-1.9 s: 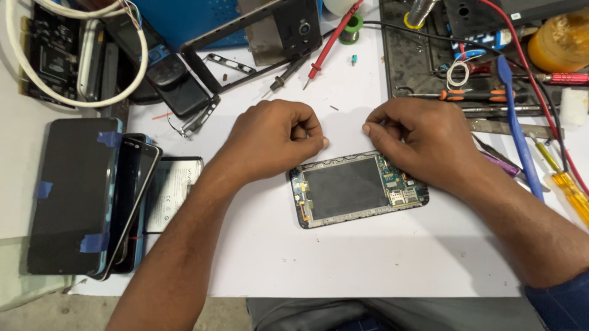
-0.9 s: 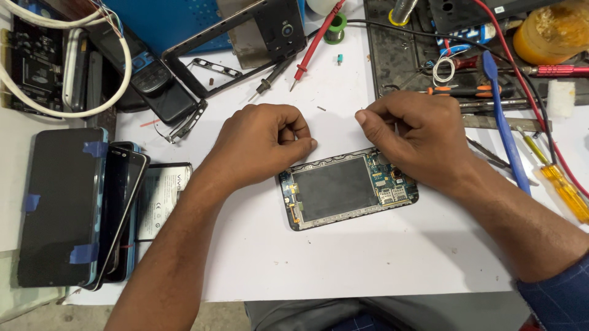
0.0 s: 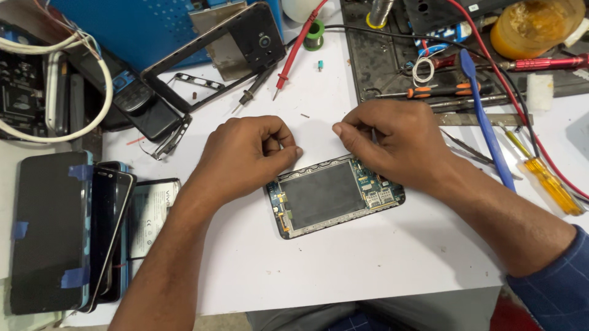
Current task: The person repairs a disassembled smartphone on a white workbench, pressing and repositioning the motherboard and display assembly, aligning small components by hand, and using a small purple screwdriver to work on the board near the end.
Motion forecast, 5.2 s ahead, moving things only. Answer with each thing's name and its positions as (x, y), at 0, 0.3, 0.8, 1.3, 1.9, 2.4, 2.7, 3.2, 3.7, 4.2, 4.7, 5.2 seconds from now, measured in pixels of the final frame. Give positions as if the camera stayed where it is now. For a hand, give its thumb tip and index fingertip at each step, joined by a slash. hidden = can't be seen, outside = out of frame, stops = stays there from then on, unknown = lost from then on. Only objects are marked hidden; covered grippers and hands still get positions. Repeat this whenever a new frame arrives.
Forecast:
left hand: (296, 155)/(285, 157) (295, 157)/(285, 156) (294, 141)/(286, 129) (292, 123)/(286, 116) (297, 119)/(287, 116) (296, 117)/(286, 115) (298, 118)/(286, 116) (297, 117)/(287, 116) (298, 116)/(288, 111) (296, 116)/(283, 100) (309, 133)/(297, 114) (291, 168)/(309, 148)
right hand: (338, 130)/(347, 127) (337, 133)/(346, 129) (338, 128)/(346, 127) (336, 129)/(346, 130) (335, 122)/(349, 128) (335, 122)/(347, 123) (336, 122)/(347, 123) (333, 124)/(346, 125) (336, 122)/(347, 122) (337, 112)/(357, 121) (344, 109)/(360, 117) (342, 112)/(356, 120)

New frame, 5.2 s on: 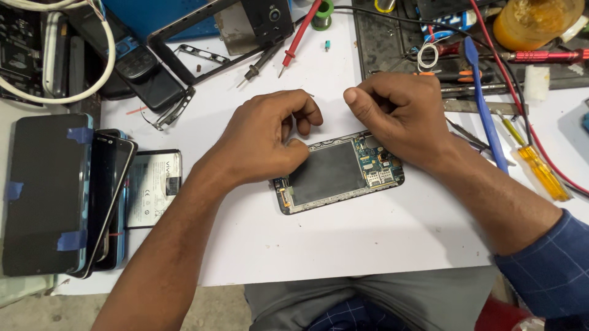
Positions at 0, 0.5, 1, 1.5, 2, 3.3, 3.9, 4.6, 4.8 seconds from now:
disassembled smartphone: (338, 171) (338, 171) (338, 171) (338, 171) (315, 159) (312, 169) (312, 177) stops
small purple screwdriver: (465, 141) (465, 141) (465, 141) (465, 141) (465, 141) (436, 130) (439, 144) (474, 172) (452, 159)
left hand: (295, 147)/(313, 128) (287, 113)/(301, 95) (282, 88)/(290, 81) (286, 223)/(251, 132) (313, 218)/(266, 164) (343, 215)/(345, 139) (350, 176)/(352, 139) (350, 174)/(353, 145) (348, 173)/(352, 146)
right hand: (348, 94)/(360, 103) (350, 91)/(359, 98) (356, 88)/(362, 90) (364, 98)/(366, 83) (380, 193)/(388, 165) (442, 137)/(447, 135) (444, 152)/(455, 145) (509, 168)/(487, 173) (496, 153)/(467, 164)

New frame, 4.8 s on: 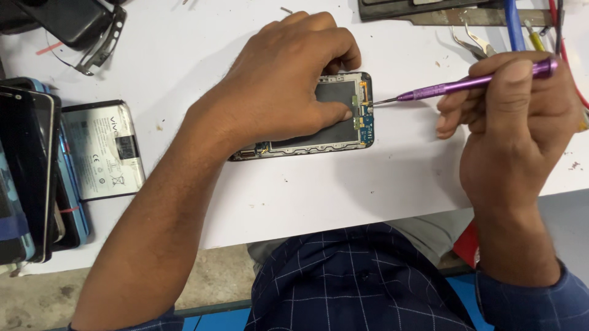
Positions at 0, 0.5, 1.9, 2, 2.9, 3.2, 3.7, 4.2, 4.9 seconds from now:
disassembled smartphone: (299, 118) (299, 118) (296, 115) (296, 114) (297, 115) (298, 111) (315, 97) stops
small purple screwdriver: (465, 85) (453, 92) (453, 96) (454, 97) (454, 98) (459, 101) (432, 143) (418, 137) (403, 132)
left hand: (337, 110)/(341, 74) (342, 109)/(343, 76) (342, 114)/(331, 132) (342, 113)/(332, 133) (334, 117)/(331, 133) (350, 138)/(333, 104) (374, 117)/(357, 38) (379, 120)/(356, 36) (387, 122)/(358, 69)
right hand: (521, 74)/(480, 90) (503, 78)/(466, 93) (446, 90)/(435, 99) (444, 91)/(434, 100) (444, 88)/(428, 107) (456, 97)/(442, 124) (420, 143)/(423, 128) (417, 138)/(423, 124) (401, 136)/(410, 121)

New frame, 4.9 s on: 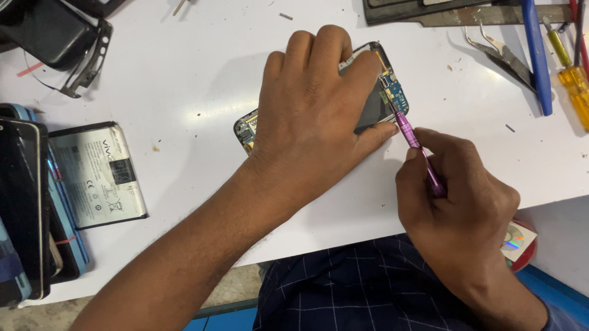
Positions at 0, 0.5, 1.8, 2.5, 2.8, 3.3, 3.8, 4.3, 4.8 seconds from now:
small purple screwdriver: (416, 145) (422, 143) (424, 132) (416, 141) (414, 137) (413, 140) (412, 134) (423, 136) (418, 133)
left hand: (398, 132)/(367, 78) (395, 134)/(364, 92) (390, 134)/(365, 87) (393, 135)/(365, 87) (389, 136)/(364, 88) (390, 137)/(362, 91) (393, 136)/(362, 89) (390, 136)/(362, 85) (391, 137)/(371, 66)
right hand: (414, 148)/(424, 133) (421, 144)/(427, 129) (421, 135)/(430, 121) (408, 138)/(415, 125) (409, 140)/(419, 122) (408, 144)/(418, 128) (408, 138)/(418, 127) (411, 139)/(423, 124) (414, 140)/(422, 126)

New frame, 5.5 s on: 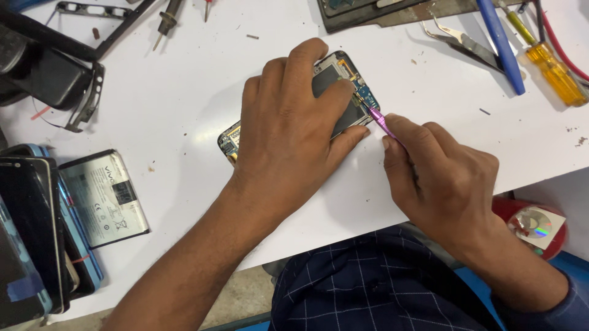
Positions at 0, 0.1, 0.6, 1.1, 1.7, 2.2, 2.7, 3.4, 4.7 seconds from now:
small purple screwdriver: (390, 134) (390, 133) (431, 117) (478, 99) (473, 98) (466, 90) (440, 110) (439, 107) (467, 65)
left hand: (368, 136)/(344, 92) (366, 136)/(341, 94) (365, 134)/(356, 74) (361, 139)/(344, 91) (362, 140)/(345, 91) (349, 124)/(344, 88) (355, 133)/(343, 92) (357, 132)/(345, 94) (359, 133)/(358, 87)
right hand: (389, 136)/(391, 117) (388, 138)/(390, 118) (434, 131)/(441, 115) (478, 105)/(479, 93) (460, 94)/(467, 93) (477, 54)/(445, 86) (437, 78)/(411, 91) (433, 77)/(407, 94) (457, 56)/(468, 67)

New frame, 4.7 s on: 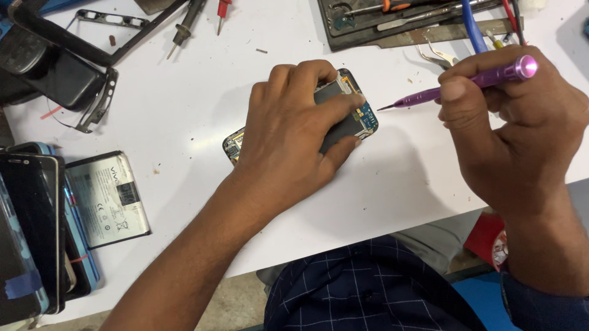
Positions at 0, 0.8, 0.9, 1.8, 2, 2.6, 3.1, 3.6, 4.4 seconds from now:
disassembled smartphone: (301, 126) (302, 125) (301, 126) (301, 120) (295, 117) (275, 99) (276, 108) stops
small purple screwdriver: (457, 88) (447, 85) (440, 86) (438, 65) (423, 67) (392, 72) (388, 73) (388, 73) (386, 68)
left hand: (357, 146)/(357, 104) (355, 146)/(347, 113) (355, 146)/(346, 111) (352, 154)/(341, 73) (337, 144)/(327, 55) (314, 128)/(302, 39) (317, 129)/(301, 42) (317, 131)/(303, 54) (323, 137)/(302, 47)
right hand: (449, 80)/(458, 90) (431, 73)/(443, 81) (424, 76)/(435, 78) (435, 64)/(450, 57) (417, 66)/(429, 57) (397, 79)/(399, 69) (395, 78)/(402, 79) (402, 75)/(405, 80) (412, 59)/(422, 69)

